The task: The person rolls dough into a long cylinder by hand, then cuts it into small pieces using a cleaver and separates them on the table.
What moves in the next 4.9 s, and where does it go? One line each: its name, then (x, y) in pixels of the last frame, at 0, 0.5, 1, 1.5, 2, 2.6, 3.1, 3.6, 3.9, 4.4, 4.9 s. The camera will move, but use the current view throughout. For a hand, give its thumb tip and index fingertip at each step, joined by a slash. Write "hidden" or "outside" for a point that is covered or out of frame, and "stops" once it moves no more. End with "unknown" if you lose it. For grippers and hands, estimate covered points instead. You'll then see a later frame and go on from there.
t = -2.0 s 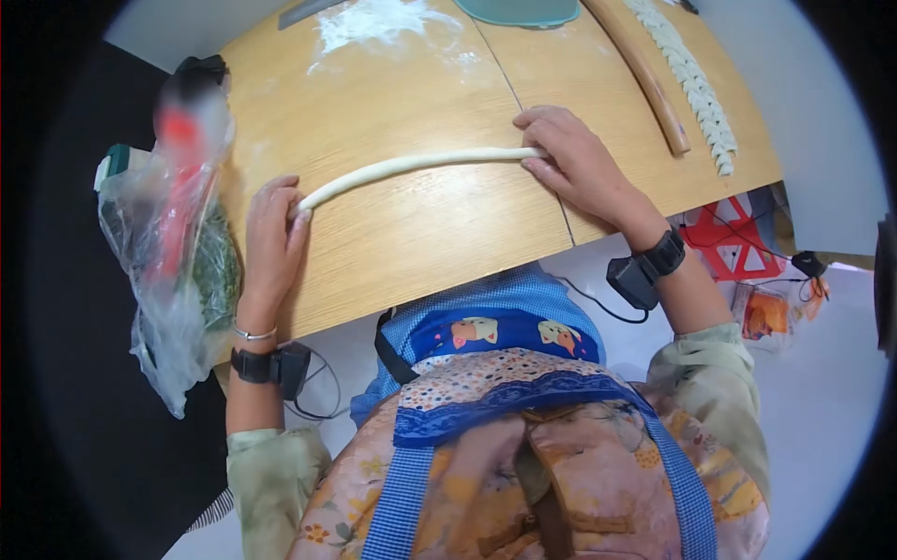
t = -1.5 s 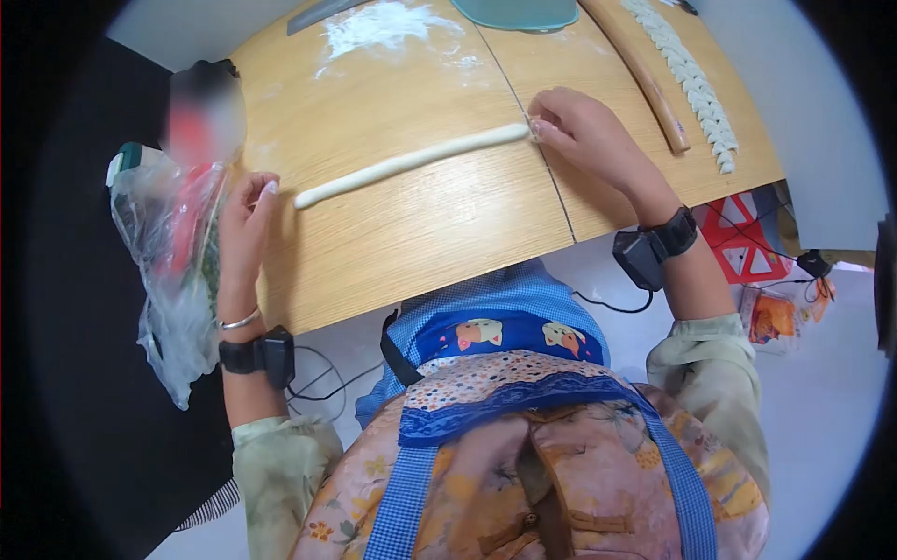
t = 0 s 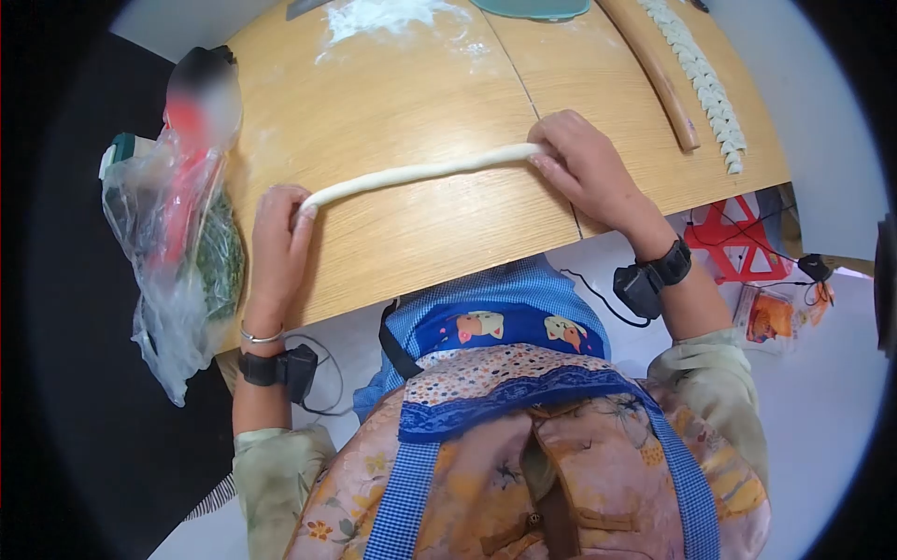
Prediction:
long white dough rope: (421, 172) (412, 159) (431, 231) (398, 171) (367, 124) (377, 131) (387, 141) (387, 177) (399, 195) (400, 127) (434, 138)
left hand: (308, 206)/(304, 195) (278, 174)/(286, 166) (407, 243)/(399, 186) (363, 136)/(353, 98) (325, 112)/(299, 89) (291, 182)/(284, 153) (256, 192)/(260, 186) (332, 176)/(318, 136) (301, 236)/(295, 215) (272, 156)/(266, 140) (422, 153)/(415, 104)
right hand: (537, 159)/(540, 144) (513, 106)/(522, 94) (430, 248)/(406, 191) (394, 145)/(383, 102) (395, 106)/(384, 66) (481, 121)/(471, 94) (538, 102)/(536, 112) (443, 159)/(429, 104) (507, 167)/(509, 147) (549, 110)/(555, 104) (528, 129)/(522, 79)

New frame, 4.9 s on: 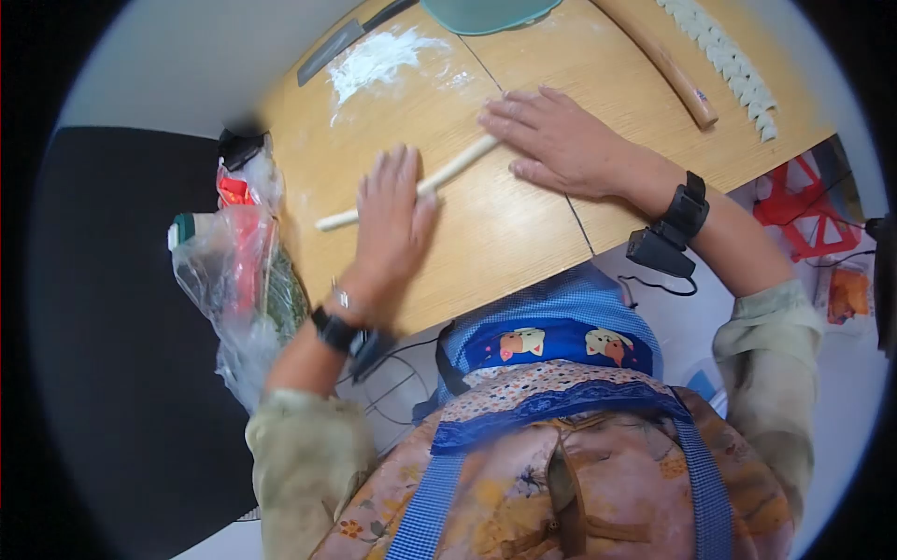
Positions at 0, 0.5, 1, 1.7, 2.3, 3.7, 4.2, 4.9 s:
long white dough rope: (432, 183) (402, 153) (391, 139) (391, 136) (445, 195) (440, 168) (444, 194) (437, 172)
left hand: (427, 197)/(411, 153) (392, 120)/(375, 99) (381, 97)/(367, 84) (386, 133)/(370, 114) (396, 221)/(388, 196) (413, 156)/(406, 122) (360, 253)/(353, 238) (419, 146)/(402, 121)
right hand: (515, 153)/(495, 105) (522, 113)/(520, 97) (520, 116)/(526, 110) (520, 111)/(527, 108) (502, 180)/(502, 158) (523, 116)/(529, 111) (520, 125)/(522, 117) (523, 110)/(524, 106)

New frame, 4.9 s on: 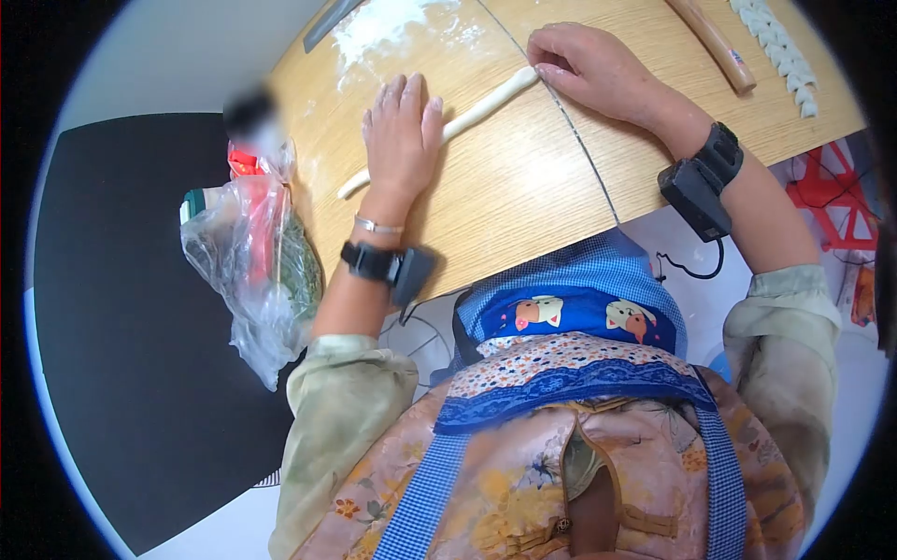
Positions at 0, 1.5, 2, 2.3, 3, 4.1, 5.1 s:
long white dough rope: (447, 132) (434, 121) (444, 192) (430, 213) (415, 146) (428, 192) (387, 166)
left hand: (426, 105)/(408, 80) (326, 146)/(326, 140) (437, 190)/(428, 146) (399, 230)/(383, 179) (383, 109)/(373, 95) (392, 244)/(386, 202) (437, 137)/(423, 120)
right hand: (537, 65)/(539, 60) (535, 59)/(539, 56) (532, 72)/(537, 64) (498, 139)/(486, 116) (401, 122)/(404, 89) (497, 191)/(460, 156) (501, 62)/(511, 65)

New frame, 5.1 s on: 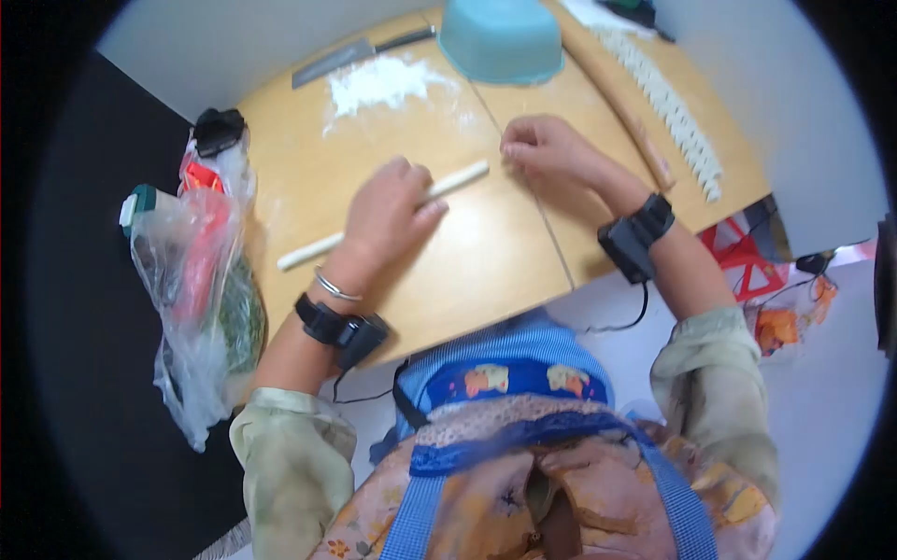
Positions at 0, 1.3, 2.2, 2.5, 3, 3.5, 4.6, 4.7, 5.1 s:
long white dough rope: (385, 217) (369, 230) (381, 225) stops
steel cleaver with black handle: (341, 59) (420, 58) (440, 145) (442, 156) (424, 148) (443, 150) (439, 131) (444, 141) (452, 174)
left hand: (436, 200)/(425, 183) (439, 179)/(425, 173) (450, 197)/(454, 165) (451, 200)/(457, 163) (444, 190)/(452, 170) (444, 190)/(452, 175) (451, 198)/(448, 184) stops
right hand: (503, 149)/(506, 154) (435, 68)/(430, 64) (537, 189)/(523, 168) (540, 198)/(524, 175) (512, 182)/(502, 166) (544, 194)/(532, 175) (516, 174)/(513, 160) (528, 182)/(524, 166) (540, 223)/(534, 202)

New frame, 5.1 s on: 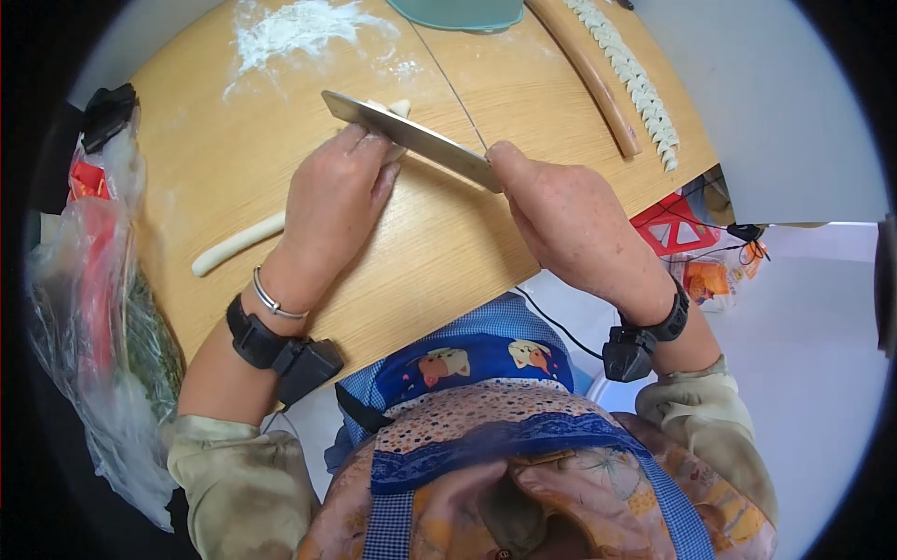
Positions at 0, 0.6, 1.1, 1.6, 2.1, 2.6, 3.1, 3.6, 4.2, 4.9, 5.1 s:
long white dough rope: (297, 216) (289, 218) (283, 218) (285, 215) (289, 219) (284, 218) (286, 218) (282, 219) (280, 219) (275, 225) (275, 225)
steel cleaver with black handle: (412, 139) (386, 98) (398, 134) (371, 120) (396, 92) (412, 141) (361, 127) (397, 133) (382, 137) (361, 110) (363, 147)
left hand: (390, 167)/(391, 145) (380, 155)/(376, 144) (369, 150)/(357, 143) (368, 149)/(358, 149) (381, 162)/(369, 155) (379, 154)/(364, 153) (376, 159)/(364, 153) (370, 160)/(357, 149) (370, 159)/(356, 152) (351, 186)/(342, 162) (348, 186)/(340, 163)
right hand: (518, 202)/(513, 176) (472, 158)/(469, 133) (499, 187)/(496, 165) (453, 158)/(452, 137) (485, 156)/(489, 140) (508, 200)/(512, 179) (453, 164)/(448, 142) (494, 186)/(496, 165) (482, 179)/(475, 158) (455, 172)/(450, 146) (464, 202)/(459, 176)

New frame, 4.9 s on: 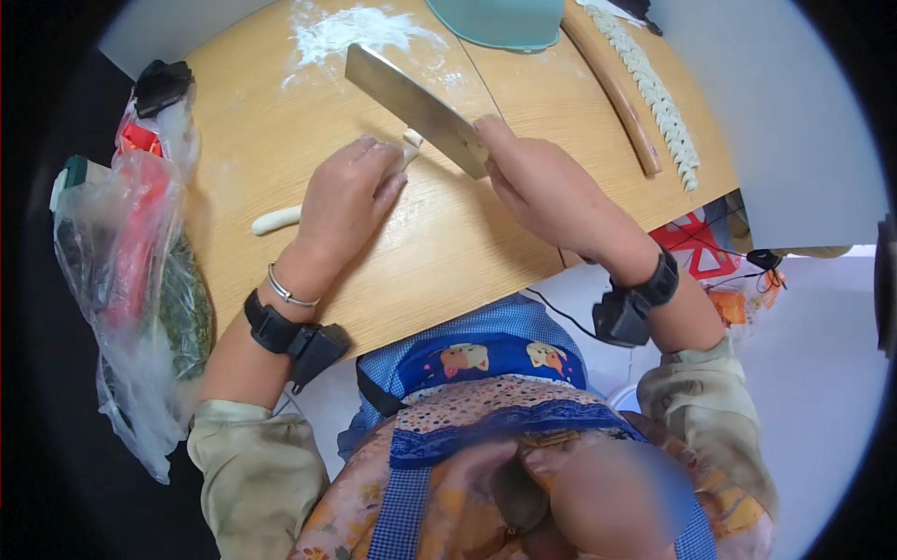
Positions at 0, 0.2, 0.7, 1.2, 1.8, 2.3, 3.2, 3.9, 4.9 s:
steel cleaver with black handle: (418, 109) (416, 141) (396, 131) (411, 100) (416, 141) (404, 153) (401, 149) (376, 100) (358, 117)
left hand: (400, 175)/(395, 153) (398, 176)/(393, 155) (392, 175)/(397, 154) (394, 181)/(392, 163) (392, 180)/(382, 166) (392, 177)/(381, 168) (381, 173)/(368, 162) (376, 174)/(370, 160) (373, 175)/(368, 164)
right hand: (494, 170)/(491, 147) (500, 197)/(497, 174) (477, 189)/(473, 162) (469, 161)/(473, 140) (499, 200)/(491, 172) (484, 205)/(478, 179) (479, 201)/(474, 171) (440, 148)/(442, 123) (409, 152)/(413, 129)

